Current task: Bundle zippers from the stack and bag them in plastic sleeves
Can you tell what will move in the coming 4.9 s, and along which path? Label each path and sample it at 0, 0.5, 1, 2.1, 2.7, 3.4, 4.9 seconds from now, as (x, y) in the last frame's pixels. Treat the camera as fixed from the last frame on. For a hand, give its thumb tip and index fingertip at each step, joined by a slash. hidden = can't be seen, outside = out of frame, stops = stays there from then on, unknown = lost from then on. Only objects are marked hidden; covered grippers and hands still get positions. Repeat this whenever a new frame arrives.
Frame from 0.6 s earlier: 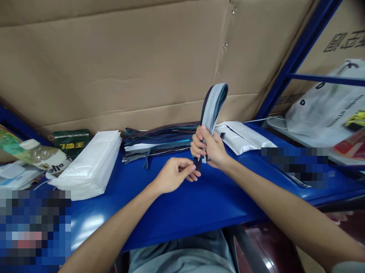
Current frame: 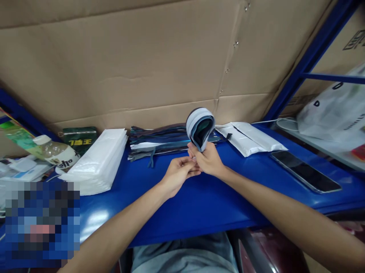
folded bundle of zippers: (200, 133) (194, 126) (187, 135) (208, 173) (197, 168) hidden hidden
white plastic sleeve: (100, 153) (100, 153) (99, 160) (159, 175) (156, 175) (155, 175) (153, 176)
right hand: (187, 144)/(193, 154) (193, 143)/(203, 153) (188, 150)/(198, 155) (214, 184)/(230, 177) (198, 182)/(190, 175) (185, 177)/(183, 182) (186, 169)/(185, 170)

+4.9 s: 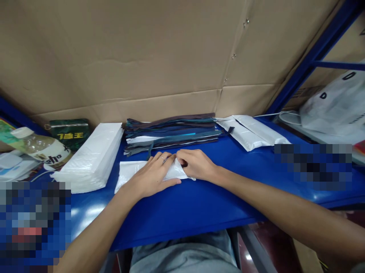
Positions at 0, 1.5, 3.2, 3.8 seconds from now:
white plastic sleeve: (151, 173) (153, 170) hidden (277, 127)
dark teal-grey zipper: hidden (153, 148) (164, 153) (159, 159)
left hand: (180, 181)/(179, 160) (176, 172)/(179, 171) (144, 153)/(142, 157) (167, 171)/(166, 158)
right hand: (186, 165)/(185, 166) (190, 162)/(176, 159) unknown

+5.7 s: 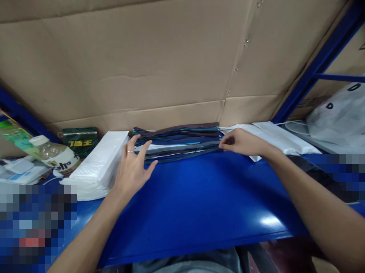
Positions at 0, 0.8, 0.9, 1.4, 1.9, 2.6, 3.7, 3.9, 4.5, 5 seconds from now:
dark teal-grey zipper: (181, 155) (181, 168) (182, 169) (184, 160) (181, 165) (179, 167) (185, 165) stops
grey zipper: hidden hidden hidden hidden (177, 152) (177, 152) (175, 161) stops
left hand: (155, 159)/(151, 146) (177, 173)/(178, 176) (174, 174)/(173, 177) (143, 169)/(138, 174) (138, 160)/(134, 163) (133, 161)/(134, 161) (179, 172)/(181, 173) (179, 172)/(181, 172) (178, 174)/(181, 173) (177, 170)/(179, 173)
right hand: (218, 149)/(219, 151) (187, 173)/(180, 169) (190, 172)/(182, 166) (234, 154)/(224, 151) (215, 157)/(209, 152) (192, 177)/(180, 172) (181, 175)/(180, 177) (181, 175)/(180, 175) (182, 174)/(181, 176) (185, 171)/(189, 174)

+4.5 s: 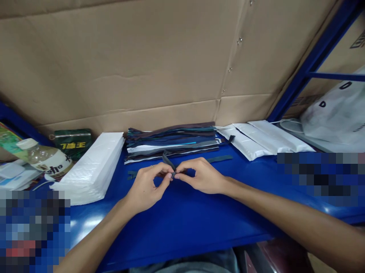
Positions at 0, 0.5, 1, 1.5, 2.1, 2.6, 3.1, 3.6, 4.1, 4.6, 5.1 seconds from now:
grey zipper: (171, 165) (172, 162) (174, 147) (175, 157) (175, 168) (174, 154) (174, 171) (176, 173) (174, 173) (175, 162) (174, 172)
left hand: (172, 177)/(175, 175) (171, 173)/(173, 175) (130, 153)/(130, 154) (163, 168)/(160, 169) (172, 176)/(174, 179) (142, 165)/(140, 170) (173, 178)/(176, 182) (172, 177)/(176, 176) (175, 177)/(176, 178) (169, 173)/(166, 161) (176, 180)/(171, 179)
right hand: (176, 176)/(176, 179) (179, 173)/(183, 176) (222, 140)/(222, 142) (196, 159)/(194, 160) (182, 172)/(176, 169) (209, 150)/(207, 151) (180, 178)/(179, 181) (182, 172)/(178, 174) (180, 176)/(179, 179) (187, 168)/(185, 171) (180, 179)/(178, 179)

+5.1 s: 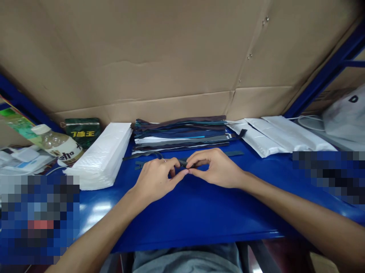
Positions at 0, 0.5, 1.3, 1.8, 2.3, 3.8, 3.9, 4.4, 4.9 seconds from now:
grey zipper: (183, 164) (183, 163) (189, 158) stops
grey zipper: hidden hidden (182, 144) (181, 145) (176, 145) (188, 147) (189, 144) (181, 138) (188, 151)
left hand: (185, 172)/(179, 171) (180, 168)/(177, 172) (140, 165)/(135, 172) (139, 149)/(137, 147) (138, 145)/(139, 147) (180, 163)/(185, 161) (177, 161)/(181, 159) (133, 142)/(134, 139) (179, 163)/(174, 163)
right hand: (190, 171)/(187, 171) (188, 167)/(187, 167) (241, 150)/(248, 152) (223, 146)/(224, 145) (210, 156)/(213, 157) (194, 158)/(192, 161) (197, 155)/(195, 158) (232, 134)/(231, 136) (199, 155)/(196, 151)

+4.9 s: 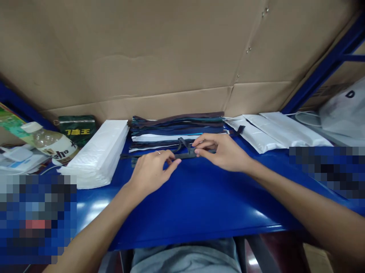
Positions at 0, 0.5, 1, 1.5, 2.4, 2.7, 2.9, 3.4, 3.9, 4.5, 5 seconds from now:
grey zipper: (185, 147) (181, 153) (189, 146) (185, 155) stops
dark navy zipper: hidden hidden hidden (181, 142) (176, 142) (174, 141) (176, 142) (174, 145) (174, 145) (176, 142) (184, 158)
left hand: (177, 160)/(172, 160) (172, 160)/(174, 164) (134, 157)/(134, 162) (135, 147)/(130, 150) (131, 138)/(132, 137) (135, 136)/(137, 134) (143, 139)/(142, 139) (141, 145)/(140, 142) (140, 151)/(142, 148) (158, 146)/(158, 147) (181, 163)/(184, 164)
right hand: (197, 152)/(194, 148) (194, 154)/(188, 153) (254, 134)/(243, 136) unknown

